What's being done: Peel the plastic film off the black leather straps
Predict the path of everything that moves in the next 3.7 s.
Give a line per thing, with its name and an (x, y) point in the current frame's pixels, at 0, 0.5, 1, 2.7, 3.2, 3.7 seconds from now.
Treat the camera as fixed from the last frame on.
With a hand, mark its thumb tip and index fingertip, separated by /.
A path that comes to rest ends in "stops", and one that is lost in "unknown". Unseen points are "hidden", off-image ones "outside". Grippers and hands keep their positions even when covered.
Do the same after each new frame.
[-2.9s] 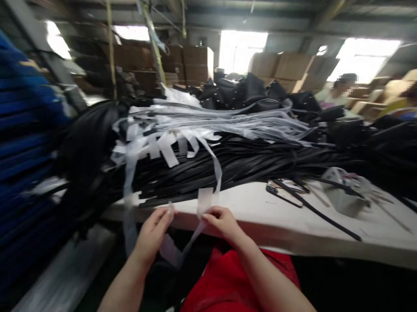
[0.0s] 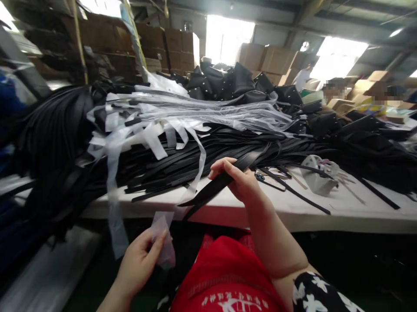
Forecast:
translucent plastic sleeve: (163, 237) (168, 246) hidden hidden hidden hidden
black leather straps: (218, 184) (208, 205) (204, 203) (206, 196) (211, 195) (221, 191)
left hand: (168, 234)/(170, 236) (174, 245)/(177, 251) unknown
right hand: (227, 161)/(214, 169) (211, 197)/(205, 198) (185, 218)/(180, 219) (186, 203)/(181, 211) (194, 207)/(192, 224) (242, 183)/(218, 203)

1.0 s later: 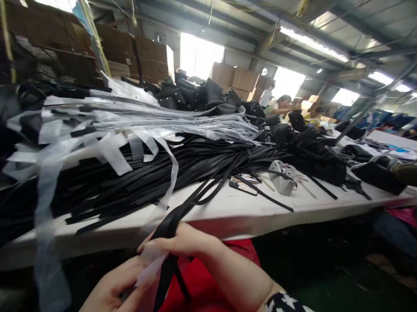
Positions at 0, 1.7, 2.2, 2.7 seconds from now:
black leather straps: (175, 221) (179, 212) (184, 210) (192, 205)
right hand: (149, 244)/(144, 247) (154, 225)/(148, 235) (164, 227)/(160, 249) (214, 194)/(190, 219)

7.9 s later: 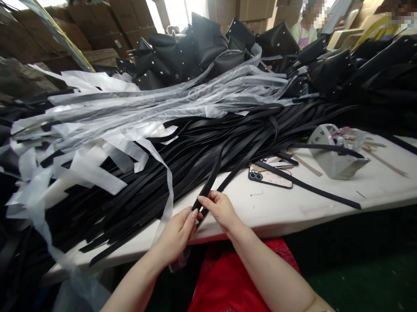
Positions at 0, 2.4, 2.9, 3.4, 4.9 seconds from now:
translucent plastic sleeve: (182, 255) hidden (174, 294) (173, 293) hidden
black leather straps: (206, 196) hidden (207, 211) (211, 213) hidden
small metal thread snips: hidden (333, 152) (231, 200) (222, 208) hidden
right hand: (198, 197)/(200, 202) (335, 154)/(319, 159) (235, 205)/(232, 212) (223, 215)/(225, 222) (302, 128)/(301, 123)

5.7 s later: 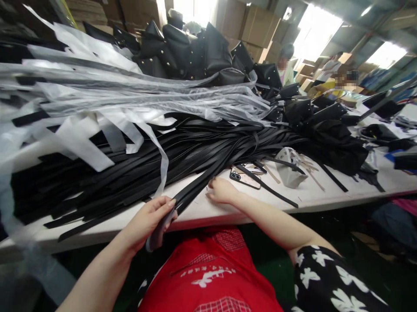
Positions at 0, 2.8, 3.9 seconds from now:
translucent plastic sleeve: (158, 232) (191, 222) (253, 162)
black leather straps: (187, 195) (208, 193) (328, 73)
left hand: (179, 201)/(174, 212) (194, 218)/(197, 229) (287, 125)/(266, 165)
right hand: (208, 191)/(208, 187) (223, 153)/(219, 175) outside/(279, 51)

